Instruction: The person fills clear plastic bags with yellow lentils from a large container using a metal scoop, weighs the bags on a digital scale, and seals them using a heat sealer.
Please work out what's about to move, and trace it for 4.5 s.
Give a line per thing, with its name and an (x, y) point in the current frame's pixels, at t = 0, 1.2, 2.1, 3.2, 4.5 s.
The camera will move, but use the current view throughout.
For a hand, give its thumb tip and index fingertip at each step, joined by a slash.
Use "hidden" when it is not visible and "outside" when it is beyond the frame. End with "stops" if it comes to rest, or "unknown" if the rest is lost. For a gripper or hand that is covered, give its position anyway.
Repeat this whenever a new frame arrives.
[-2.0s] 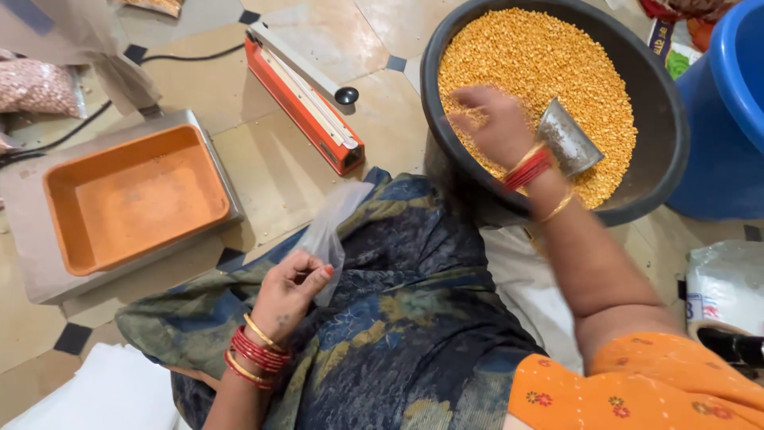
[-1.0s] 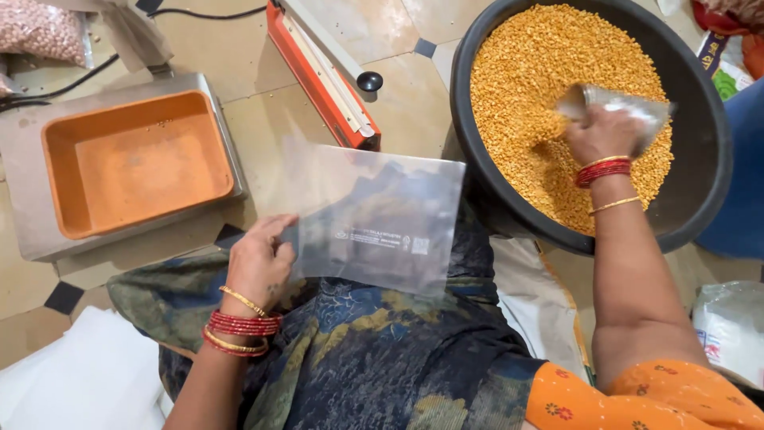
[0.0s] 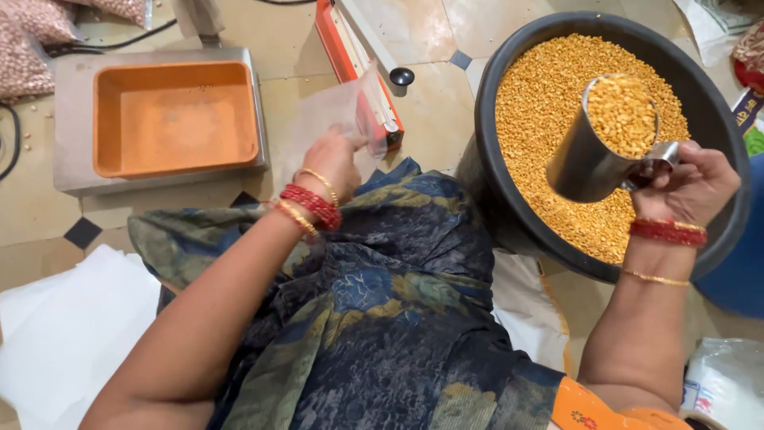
clear plastic bag: (340, 122) (303, 161) (241, 109) (209, 124) (209, 124)
metal scoop mug: (604, 137) (581, 111) (598, 128) (357, 83) (607, 210)
left hand: (342, 163)/(364, 135) (290, 116)/(276, 53) (251, 126)/(212, 64) (309, 213)/(292, 223) (337, 257)/(319, 268)
right hand: (693, 145)/(686, 156) (622, 86)/(627, 90) (658, 136)/(665, 140) (409, 43)/(413, 52) (352, 250)/(355, 248)

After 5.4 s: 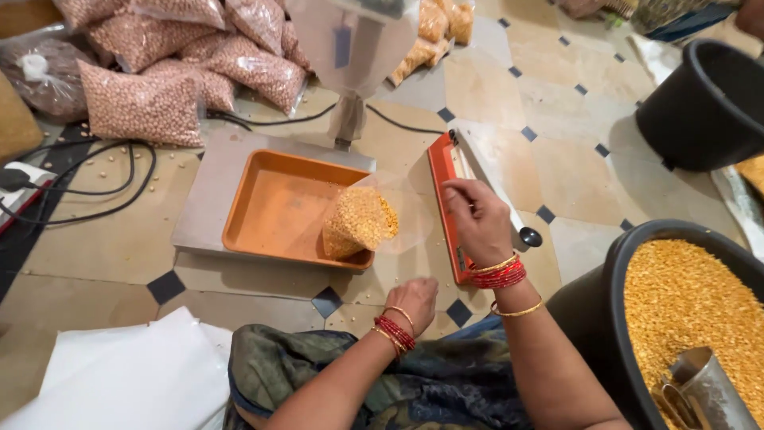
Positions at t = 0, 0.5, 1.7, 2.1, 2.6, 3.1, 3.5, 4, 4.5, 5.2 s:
clear plastic bag: (361, 220) (360, 178) (471, 206) (420, 209) (418, 222) (409, 227) (415, 217) (424, 221) (426, 207) (425, 202)
orange heat sealer: (460, 203) (460, 203) (460, 203) (460, 203) (460, 203) (460, 203) (460, 203) (460, 203) (460, 203) (457, 187)
left hand: (431, 288)/(429, 290) (376, 216)/(364, 207) (448, 178)/(446, 177) (381, 177)/(377, 182) (378, 186)/(378, 198) (377, 196)/(371, 203) (398, 199)/(397, 194) (413, 280)/(425, 267) (401, 266)/(404, 234) (418, 269)/(414, 240)
right hand: (448, 194)/(445, 187) (425, 218)/(422, 220) (490, 187)/(477, 191) (458, 202)/(453, 208) (452, 208)/(452, 220) (422, 211)/(431, 203) (427, 220)/(437, 220) (455, 212)/(463, 216) (474, 202)/(463, 210) (487, 190)/(492, 182)

